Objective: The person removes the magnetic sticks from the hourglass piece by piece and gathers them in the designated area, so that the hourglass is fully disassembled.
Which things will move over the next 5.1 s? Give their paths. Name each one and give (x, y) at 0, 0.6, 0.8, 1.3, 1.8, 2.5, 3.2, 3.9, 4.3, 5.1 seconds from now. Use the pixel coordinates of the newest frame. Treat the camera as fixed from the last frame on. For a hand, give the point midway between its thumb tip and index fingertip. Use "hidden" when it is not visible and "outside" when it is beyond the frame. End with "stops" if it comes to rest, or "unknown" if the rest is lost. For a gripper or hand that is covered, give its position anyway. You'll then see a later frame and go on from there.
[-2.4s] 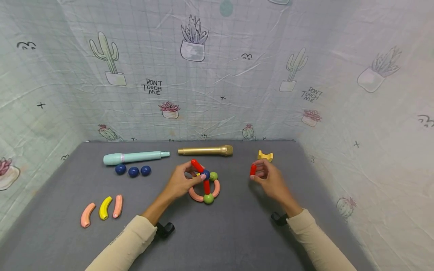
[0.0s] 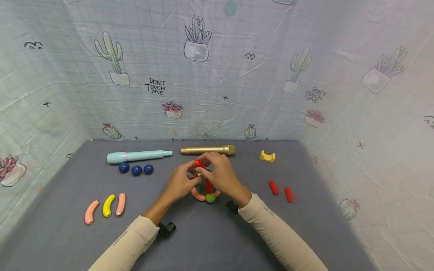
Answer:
red magnetic stick: (199, 164) (211, 163) (213, 163) (236, 168) (264, 179) (267, 181) (270, 184) stops
red magnetic stick: (209, 187) (209, 187) (209, 187) (209, 187) (209, 187) (214, 186) hidden hidden hidden (215, 181)
dark blue ball: hidden (208, 175) (207, 175) (207, 174) (207, 174) (210, 175) (212, 175) (209, 175) (203, 169) (164, 162)
pink curved magnetic stick: (197, 196) (197, 196) (197, 196) (197, 196) (197, 196) (204, 198) stops
pink curved magnetic stick: (218, 193) (218, 193) (218, 193) (218, 193) (218, 193) (223, 185) hidden hidden hidden hidden
green ball: (210, 198) (210, 198) (210, 198) (210, 198) (210, 198) (217, 196) stops
left hand: (204, 172) (205, 174) (205, 174) (206, 175) (208, 177) (212, 178) (210, 177) (210, 175) (204, 171) (165, 163)
right hand: (195, 166) (208, 159) (211, 157) (233, 165) (260, 178) (248, 174) (207, 178) stops

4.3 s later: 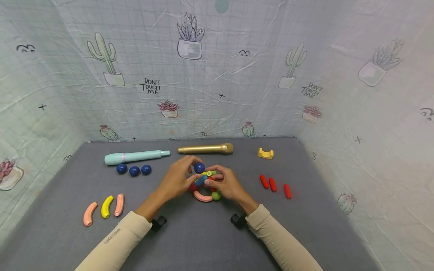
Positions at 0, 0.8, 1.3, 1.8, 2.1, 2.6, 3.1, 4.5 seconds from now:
red magnetic stick: hidden (212, 179) (212, 179) (211, 182) (212, 183) (212, 183) (238, 177) (260, 182)
dark blue ball: (199, 168) (161, 162) stops
left hand: (200, 170) (162, 162) (164, 161) (188, 179) (194, 186) stops
right hand: (203, 177) (203, 178) (203, 177) (208, 178) (210, 186) (210, 188) (236, 181) (219, 176)

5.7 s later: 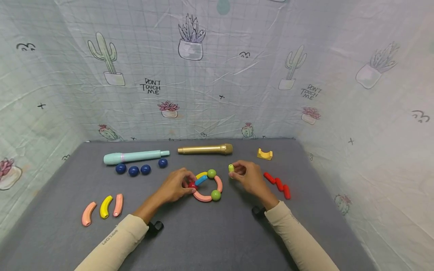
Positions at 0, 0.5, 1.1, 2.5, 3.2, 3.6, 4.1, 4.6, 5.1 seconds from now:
light green magnetic stick: (231, 169) (267, 167) (283, 175) stops
light blue magnetic stick: (201, 180) (201, 180) (201, 180) (201, 181) (231, 175) (257, 177) (268, 185) stops
right hand: (229, 171) (265, 168) (284, 178) (198, 180) (230, 172) (254, 171) (264, 179) (257, 176) (211, 188)

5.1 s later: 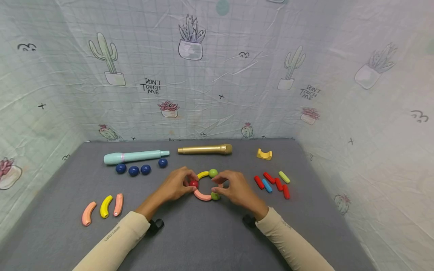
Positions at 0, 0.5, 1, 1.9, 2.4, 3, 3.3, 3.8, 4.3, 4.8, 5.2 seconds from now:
pink curved magnetic stick: (202, 196) (199, 195) (199, 195) (206, 199) (200, 198) (162, 191) (146, 193) (133, 199) (131, 203) (129, 207) (129, 207)
pink curved magnetic stick: (220, 185) hidden hidden (220, 191) (219, 192) (221, 188) (221, 188) (220, 192) (214, 198) (208, 200) (206, 201)
green ball: (216, 196) hidden hidden (215, 196) (211, 196) (211, 196) (212, 196) (208, 196) (202, 197) (195, 196) (193, 195)
green ball: (213, 173) (213, 173) (216, 173) (217, 174) (217, 174) (218, 176) (219, 177) (222, 179) (223, 185) (219, 191) (218, 192)
yellow curved magnetic stick: (203, 174) (203, 173) (205, 172) (206, 171) (206, 171) (208, 171) (209, 171) (212, 171) (215, 174) stops
red ball: (194, 184) (194, 183) (195, 178) (194, 175) (194, 175) (196, 175) (196, 175) (201, 172) (205, 171) (207, 173) (209, 173)
left hand: (195, 186) (195, 185) (196, 179) (206, 200) (201, 198) (165, 192) (149, 194) (137, 200) (163, 194) (199, 199) (198, 199)
right hand: (211, 187) (198, 197) (198, 197) (215, 197) (211, 197) (217, 182) (217, 182) (218, 184) (217, 189) (214, 193) (213, 194)

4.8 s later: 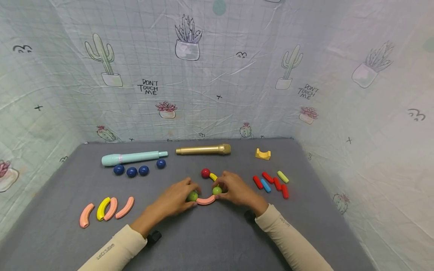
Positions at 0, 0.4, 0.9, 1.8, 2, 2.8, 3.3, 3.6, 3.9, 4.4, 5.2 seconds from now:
pink curved magnetic stick: (206, 201) (205, 201) (201, 201) (196, 199) (195, 198) (194, 198) (193, 198) (193, 198) (194, 198) (198, 201) (161, 193)
green ball: (193, 196) (191, 196) (166, 182) (106, 165) (102, 169) (105, 171) stops
green ball: (217, 191) (216, 192) (214, 194) (211, 197) (209, 198) stops
yellow curved magnetic stick: (214, 177) (214, 177) (215, 180) (217, 189) stops
red ball: (205, 173) (207, 173) (209, 174) (213, 175) (214, 176) stops
left hand: (197, 199) (196, 200) (170, 185) (111, 166) (104, 168) (104, 171) (137, 173) (173, 186) (194, 198) (200, 201) (165, 193)
right hand: (212, 194) (211, 195) (211, 196) (211, 197) (211, 199) (210, 201) (207, 202) (206, 201) (206, 201) (205, 200) (213, 186)

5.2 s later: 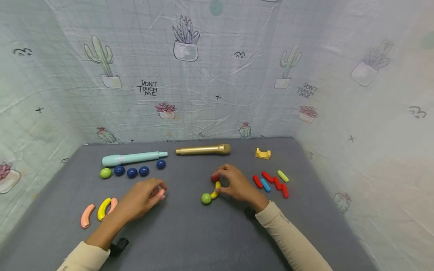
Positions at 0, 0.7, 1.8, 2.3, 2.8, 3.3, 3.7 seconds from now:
pink curved magnetic stick: (161, 193) (146, 198) (144, 206) (144, 206) (144, 206) (144, 206) hidden
green ball: (206, 199) (202, 197) (192, 196) (172, 180) (160, 172) (157, 169) (154, 170)
yellow curved magnetic stick: (216, 191) (214, 194) (206, 199) (204, 199) (204, 199) stops
red ball: (215, 178) (218, 181) (216, 188) (216, 190) stops
left hand: (164, 194) (153, 196) (196, 199) (177, 184) (163, 174) (161, 170) (184, 185)
right hand: (213, 186) (213, 189) (210, 193) stops

